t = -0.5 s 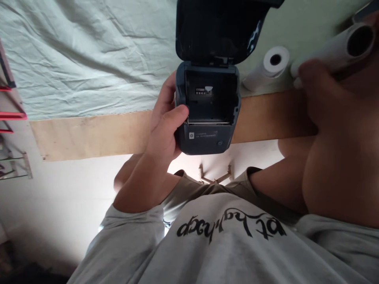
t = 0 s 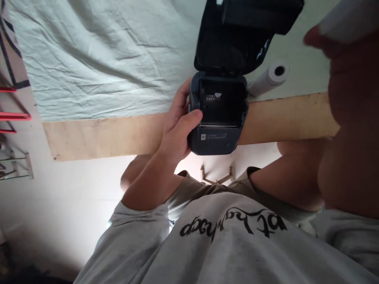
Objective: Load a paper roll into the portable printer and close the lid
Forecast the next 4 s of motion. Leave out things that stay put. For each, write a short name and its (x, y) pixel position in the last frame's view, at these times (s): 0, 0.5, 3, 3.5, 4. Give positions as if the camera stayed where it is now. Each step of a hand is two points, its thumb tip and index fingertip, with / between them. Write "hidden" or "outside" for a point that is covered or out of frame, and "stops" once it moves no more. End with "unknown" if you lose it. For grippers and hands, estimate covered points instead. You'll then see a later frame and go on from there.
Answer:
dark portable printer with hinged lid: (218, 112) (214, 113) (223, 107) (215, 103) (217, 104)
left hand: (201, 110)/(203, 82) (200, 109)/(204, 83) (204, 105)/(212, 85) (183, 100)/(183, 116) (187, 103)/(194, 107)

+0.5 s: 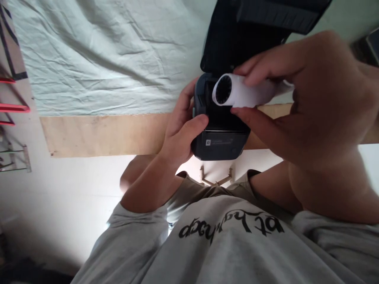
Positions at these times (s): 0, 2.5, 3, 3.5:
dark portable printer with hinged lid: (221, 117) (232, 110) (223, 105) (224, 107)
left hand: (207, 112)/(212, 83) (212, 109)/(222, 87) (188, 101)/(187, 117) (192, 104)/(201, 109)

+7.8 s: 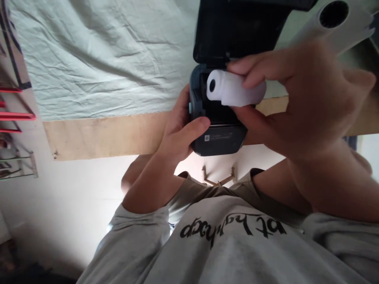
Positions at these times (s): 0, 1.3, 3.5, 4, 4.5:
dark portable printer with hinged lid: (219, 112) (223, 107) (226, 108) stops
white paper roll with narrow core: (235, 88) hidden (229, 102) (230, 111) (327, 18)
left hand: (208, 115)/(210, 88) (216, 146)/(202, 80) (202, 100)/(218, 89) (204, 103)/(218, 82) (202, 101)/(216, 89)
right hand: (245, 105)/(237, 84) (256, 100)/(250, 50) unknown

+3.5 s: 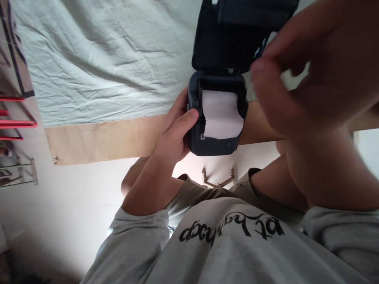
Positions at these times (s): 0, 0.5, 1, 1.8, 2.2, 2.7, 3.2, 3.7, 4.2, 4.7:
white paper roll with wide black core: (291, 37) (291, 37) (291, 37) (291, 37) (295, 48) (292, 51) (294, 52) (296, 48) (297, 50) hidden
white paper roll with narrow core: (220, 105) (223, 113) (302, 27) (253, 71) (253, 71) (253, 71) (253, 71) (253, 71) (253, 71) hidden
left hand: (194, 104)/(209, 93) (196, 106)/(208, 86) (194, 105)/(207, 93) (188, 105)/(198, 87) (193, 106)/(201, 90) stops

